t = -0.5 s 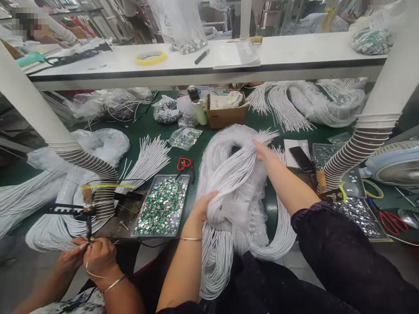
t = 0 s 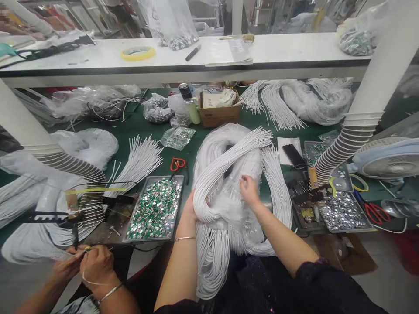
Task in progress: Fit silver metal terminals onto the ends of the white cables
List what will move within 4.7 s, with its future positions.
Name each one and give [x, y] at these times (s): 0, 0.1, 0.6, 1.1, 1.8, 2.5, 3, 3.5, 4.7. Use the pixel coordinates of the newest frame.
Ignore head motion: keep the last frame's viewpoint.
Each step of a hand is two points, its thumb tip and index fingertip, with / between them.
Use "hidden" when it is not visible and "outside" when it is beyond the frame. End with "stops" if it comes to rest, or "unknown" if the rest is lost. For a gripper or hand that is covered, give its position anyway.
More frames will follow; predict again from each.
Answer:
small yellow tape piece: hidden hidden hidden hidden [234, 198] [237, 195] [236, 199] [235, 197] [303, 194]
left hand: [197, 188]/[204, 193] [195, 189]/[202, 193] [208, 218]/[205, 214] unknown
right hand: [241, 177]/[240, 174] [239, 193]/[237, 189] [246, 218]/[240, 213] [249, 224]/[242, 221] [259, 234]/[253, 234] [238, 199]/[237, 197] [235, 192]/[235, 188] [276, 225]/[273, 229] unknown

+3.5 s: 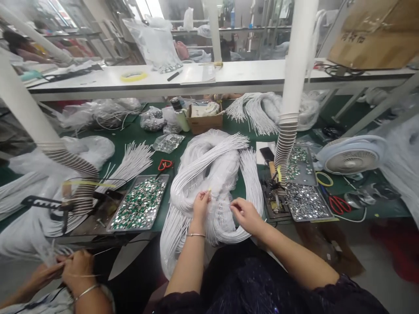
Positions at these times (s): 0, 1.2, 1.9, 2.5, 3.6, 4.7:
large red-handled scissors: [336, 203] hidden [314, 190] [301, 179] [297, 174] [299, 173]
small yellow tape piece: [209, 192] [256, 181] [273, 164] [273, 161] [274, 164] [275, 165]
left hand: [206, 189]/[208, 190] [258, 184]/[256, 183] [274, 164]/[270, 165] [275, 161]/[272, 164] stops

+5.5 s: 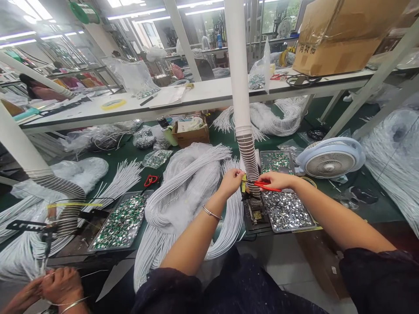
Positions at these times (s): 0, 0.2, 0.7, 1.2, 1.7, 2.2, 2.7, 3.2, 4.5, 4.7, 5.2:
large red-handled scissors: [264, 186] [264, 185] [264, 184] [264, 184] [262, 186] [265, 186] [258, 216] [262, 238] [259, 265] [257, 269] [258, 269]
small yellow tape piece: [244, 177] [245, 177] [244, 176] [244, 177] [243, 177] [229, 183] [244, 211] [246, 231] hidden hidden hidden
left hand: [244, 171]/[242, 177] [245, 172]/[243, 177] [244, 171]/[243, 177] [244, 171]/[243, 176] [242, 170]/[241, 176] [229, 178]/[228, 183] [242, 208]/[240, 210] [245, 230]/[245, 230] [246, 265]/[252, 260] [248, 272]/[258, 266] [247, 271]/[252, 271]
right hand: [259, 192]/[259, 189] [260, 191]/[260, 189] [259, 190]/[261, 189] [258, 189]/[261, 189] [258, 194]/[261, 189] [256, 190]/[259, 184] [244, 214]/[250, 207] [247, 235]/[254, 227] [257, 270]/[255, 267] [257, 275]/[255, 272] [253, 272]/[253, 268]

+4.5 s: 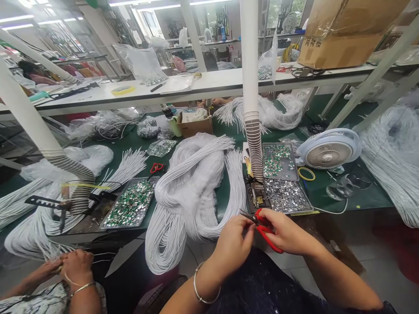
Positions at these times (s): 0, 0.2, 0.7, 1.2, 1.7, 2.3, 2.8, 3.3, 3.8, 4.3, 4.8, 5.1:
large red-handled scissors: [263, 228] [261, 232] [257, 232] [260, 227] [252, 228] [251, 220] [253, 218] [254, 217] [258, 214] [267, 219] [275, 230] [284, 231]
small yellow tape piece: hidden hidden hidden [242, 212] [242, 211] [245, 207] [245, 206] [246, 205] [248, 207] [251, 207] [260, 215] [267, 220]
left hand: [252, 228]/[257, 226] [254, 233]/[262, 230] [253, 233]/[257, 234] [241, 214]/[241, 219] [240, 212]/[240, 215] [241, 209]/[243, 212] [243, 208]/[243, 211] [244, 208]/[244, 213] [245, 211]/[246, 216] [244, 211]/[247, 203] [251, 226]/[264, 218] [254, 234]/[269, 228]
right hand: [262, 232]/[260, 230] [262, 236]/[260, 233] [258, 232]/[258, 230] [260, 230]/[260, 221] [255, 238]/[255, 225] [257, 236]/[255, 226] [258, 233]/[259, 228] [257, 231]/[262, 231] [260, 226]/[261, 222] [268, 229]/[268, 222] [271, 240]/[272, 234] [281, 235]/[280, 228]

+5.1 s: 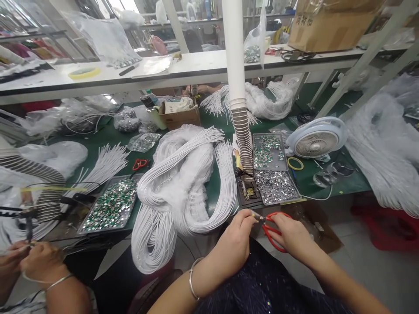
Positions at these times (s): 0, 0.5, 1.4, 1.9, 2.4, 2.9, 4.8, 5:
large red-handled scissors: [271, 228] hidden hidden [311, 191] stops
left hand: [242, 230]/[258, 223] [197, 225]/[199, 221] [165, 224]/[165, 223] [168, 216]/[169, 215] [172, 209]/[172, 208] [170, 211]/[168, 210] [199, 213]/[203, 212] [198, 211]/[201, 210]

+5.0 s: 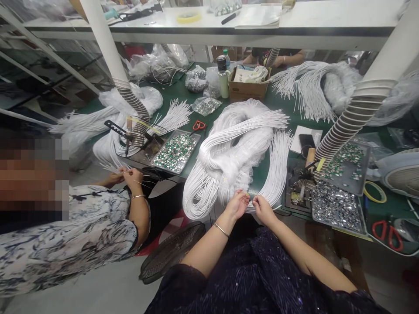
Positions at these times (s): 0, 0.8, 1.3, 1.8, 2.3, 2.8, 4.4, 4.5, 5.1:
metal tray of green and silver parts: [346, 166] [346, 166] [346, 166] [346, 166] [346, 166] [346, 166] [348, 163] [348, 165] [342, 197]
left hand: [243, 189]/[245, 189] [233, 203]/[234, 204] [240, 204]/[242, 203] [240, 205]/[242, 205] [239, 204]/[241, 205] [239, 211]/[237, 210] [245, 204]/[248, 196] stops
right hand: [250, 200]/[253, 204] [244, 186]/[240, 191] [240, 193]/[239, 195] [234, 206]/[235, 203] [241, 204]/[242, 201] [270, 225]/[266, 228] [354, 178]/[356, 178] [355, 183]/[356, 184] [357, 217]/[354, 220]

